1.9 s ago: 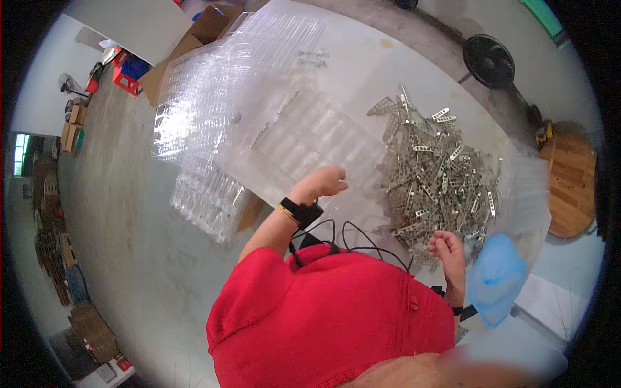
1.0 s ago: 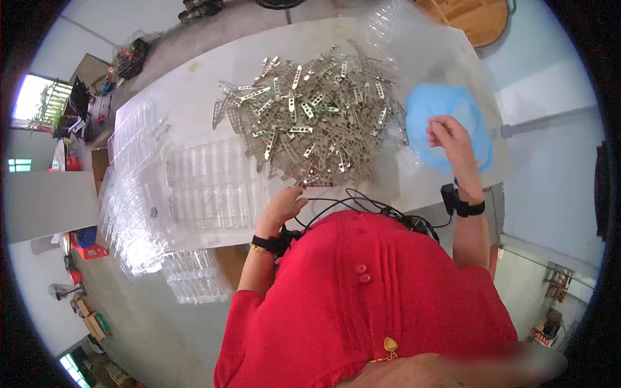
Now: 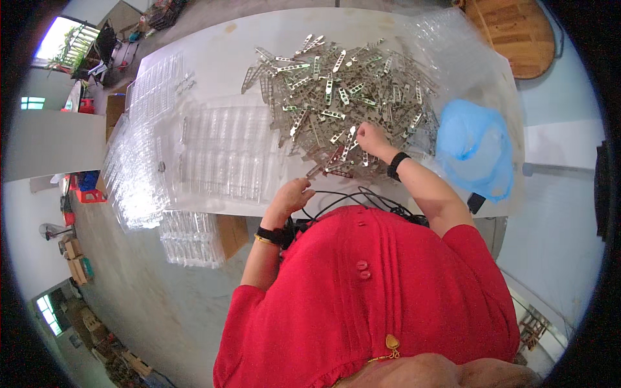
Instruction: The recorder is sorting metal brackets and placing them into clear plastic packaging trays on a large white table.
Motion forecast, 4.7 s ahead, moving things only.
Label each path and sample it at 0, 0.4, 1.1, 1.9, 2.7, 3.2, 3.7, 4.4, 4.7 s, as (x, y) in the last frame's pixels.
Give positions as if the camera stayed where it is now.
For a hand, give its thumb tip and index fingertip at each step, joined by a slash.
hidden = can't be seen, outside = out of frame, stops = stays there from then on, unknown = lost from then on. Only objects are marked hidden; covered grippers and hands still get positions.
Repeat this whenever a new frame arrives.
perforated metal bracket: (350, 142) (361, 106) (353, 143) (330, 158) (284, 154) (295, 138) (319, 134) (316, 130) (313, 132)
left hand: (312, 192)/(307, 186) (314, 168)/(312, 163) (322, 150)/(323, 137) (297, 145)/(304, 140) (275, 142)/(286, 127) (295, 131)/(304, 115) (318, 134)/(325, 117) (314, 128)/(321, 117) (312, 129)/(318, 120)
right hand: (359, 136)/(362, 134) (382, 113)/(381, 111) (387, 148)/(384, 139) (363, 155)/(363, 165) (309, 179)/(308, 173) (323, 143)/(327, 138) (323, 120)/(325, 123) (325, 108)/(323, 118) (319, 113)/(320, 118)

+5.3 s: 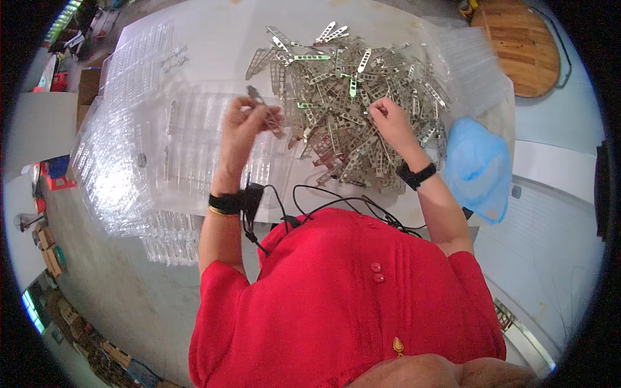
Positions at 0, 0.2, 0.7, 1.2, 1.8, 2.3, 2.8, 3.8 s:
perforated metal bracket: (265, 112) (228, 96) (281, 130) (300, 138) (311, 145) (315, 141) (327, 143) (334, 150)
perforated metal bracket: (353, 87) (353, 87) (349, 79) (372, 120) (350, 136) (355, 133) (369, 143) (366, 145)
left hand: (263, 106)/(261, 104) (224, 90)/(223, 89) (279, 124)/(275, 122) (309, 126)/(308, 135) (332, 146)/(334, 145) (330, 136)/(330, 142) (323, 133)/(327, 137) (329, 142)/(337, 138)
right hand: (374, 109)/(375, 109) (359, 104)/(362, 94) (358, 92)/(352, 85) (393, 112)/(392, 111) (365, 138)/(361, 122) (353, 129)/(353, 125) (372, 138)/(374, 116) (367, 149)/(373, 115)

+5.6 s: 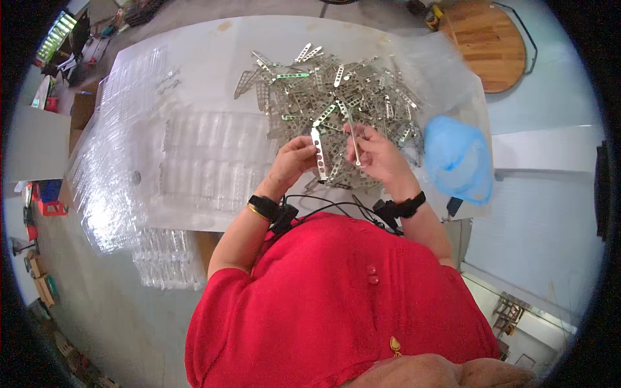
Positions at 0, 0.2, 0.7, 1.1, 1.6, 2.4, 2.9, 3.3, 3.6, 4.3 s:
perforated metal bracket: (318, 153) (319, 154) (318, 152) (316, 149) (298, 152) (326, 153) (327, 158) stops
perforated metal bracket: (353, 139) (384, 135) (382, 131) (360, 135) (358, 140) (342, 149) (336, 157) stops
left hand: (313, 147)/(318, 143) (313, 148)/(318, 144) (313, 146)/(318, 144) (310, 142)/(315, 138) (300, 140)/(309, 135) (320, 146)/(324, 144) (322, 148)/(327, 146) (321, 148)/(327, 147) stops
right hand: (358, 140)/(347, 128) (383, 136)/(383, 130) (383, 130)/(383, 128) (366, 129)/(360, 129) (362, 138)/(360, 135) (343, 148)/(344, 145) (337, 157)/(337, 151) (336, 157)/(337, 152) (336, 159)/(336, 154) (339, 156)/(340, 150)

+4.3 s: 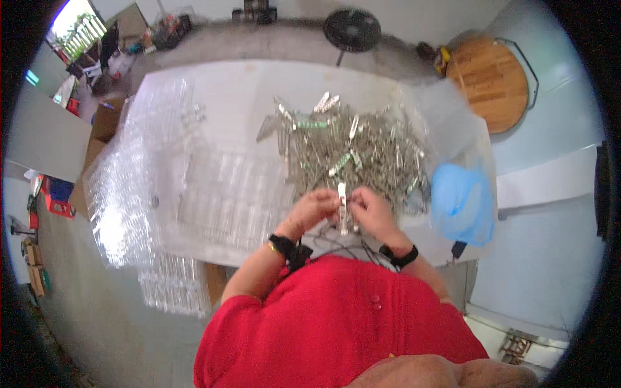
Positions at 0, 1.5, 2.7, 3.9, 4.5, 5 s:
perforated metal bracket: (343, 208) (335, 202) (340, 202) (337, 208) (347, 216) (356, 212)
perforated metal bracket: (347, 209) (359, 194) (348, 202) (345, 209) (355, 217) (372, 213)
left hand: (336, 199)/(341, 200) (332, 197)/(334, 198) (336, 193)/(339, 196) (331, 200)/(332, 203) (348, 211)/(343, 210) (355, 210)/(351, 206)
right hand: (351, 204)/(353, 198) (360, 195)/(364, 197) (349, 202)/(351, 203) (346, 211)/(348, 211) (362, 217)/(362, 218) (375, 213)/(374, 214)

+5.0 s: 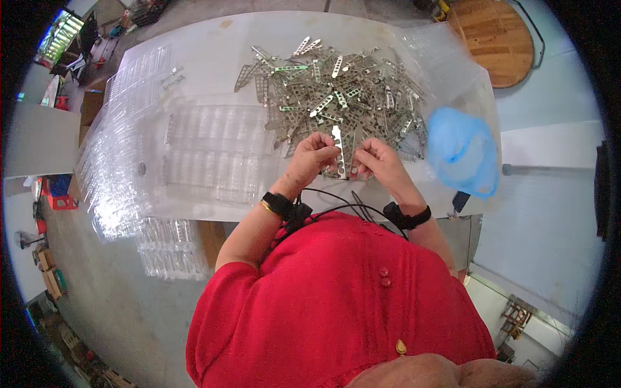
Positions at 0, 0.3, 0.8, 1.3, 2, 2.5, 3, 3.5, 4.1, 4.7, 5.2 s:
perforated metal bracket: (339, 152) (351, 150) (351, 149) (311, 144) (321, 136) (333, 146) (324, 149) (317, 151) (338, 135) (358, 140) (348, 136)
perforated metal bracket: (355, 153) (361, 152) (360, 150) (335, 143) (329, 143) (337, 145) (329, 146) (321, 147) (343, 131) (361, 138) (349, 135)
left hand: (337, 150)/(332, 146) (347, 147)/(344, 143) (342, 143)/(341, 141) (309, 130)/(313, 131) (318, 134)/(317, 131) (330, 135)/(334, 133) (321, 139)/(324, 141) (316, 146)/(318, 144) (327, 143)/(329, 136) (350, 149)/(353, 149) (349, 142)/(349, 148)
right hand: (359, 152)/(358, 155) (366, 151)/(366, 153) (365, 147)/(367, 149) (335, 142)/(339, 146) (334, 142)/(336, 146) (340, 146)/(344, 149) (330, 147)/(335, 144) (327, 140)/(330, 136) (360, 128)/(359, 123) (372, 137)/(372, 128) (475, 139)/(474, 138)

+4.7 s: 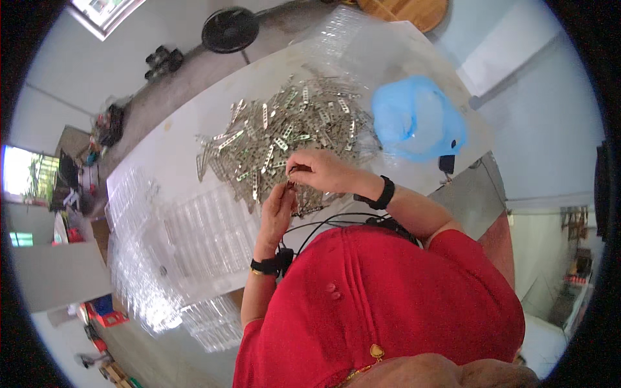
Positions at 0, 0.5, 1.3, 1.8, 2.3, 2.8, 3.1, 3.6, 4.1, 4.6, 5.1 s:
perforated metal bracket: (290, 182) (285, 181) (287, 186) (279, 185) (271, 186) (282, 182) (288, 184) (270, 179) (279, 207) (260, 195) (238, 194)
perforated metal bracket: (292, 179) (286, 180) (287, 185) (279, 184) (271, 185) (282, 181) (289, 184) (271, 177) (281, 206) (260, 194) (238, 193)
small clear plastic bag: hidden (387, 164) (387, 164) (387, 164) (385, 159) (338, 151) (302, 147) (262, 158) (276, 180) (275, 180) (263, 174)
left hand: (291, 192)/(295, 189) (289, 186)/(292, 190) (291, 191)/(295, 196) (283, 192)/(288, 196) (275, 193)/(280, 196) (285, 187)/(292, 191) (282, 185)/(291, 185) (272, 187)/(279, 186) (277, 214)/(278, 208) (258, 202)/(261, 198) (241, 202)/(249, 199)
right hand: (294, 176)/(293, 168) (419, 99)/(418, 98) (408, 111)/(400, 107) (390, 159)/(383, 159) (396, 162)/(388, 161) (347, 145)/(346, 143) (325, 159)/(322, 153) (296, 190)/(291, 185) (277, 151)/(275, 149) (294, 144)/(296, 144) (294, 143)/(297, 144)

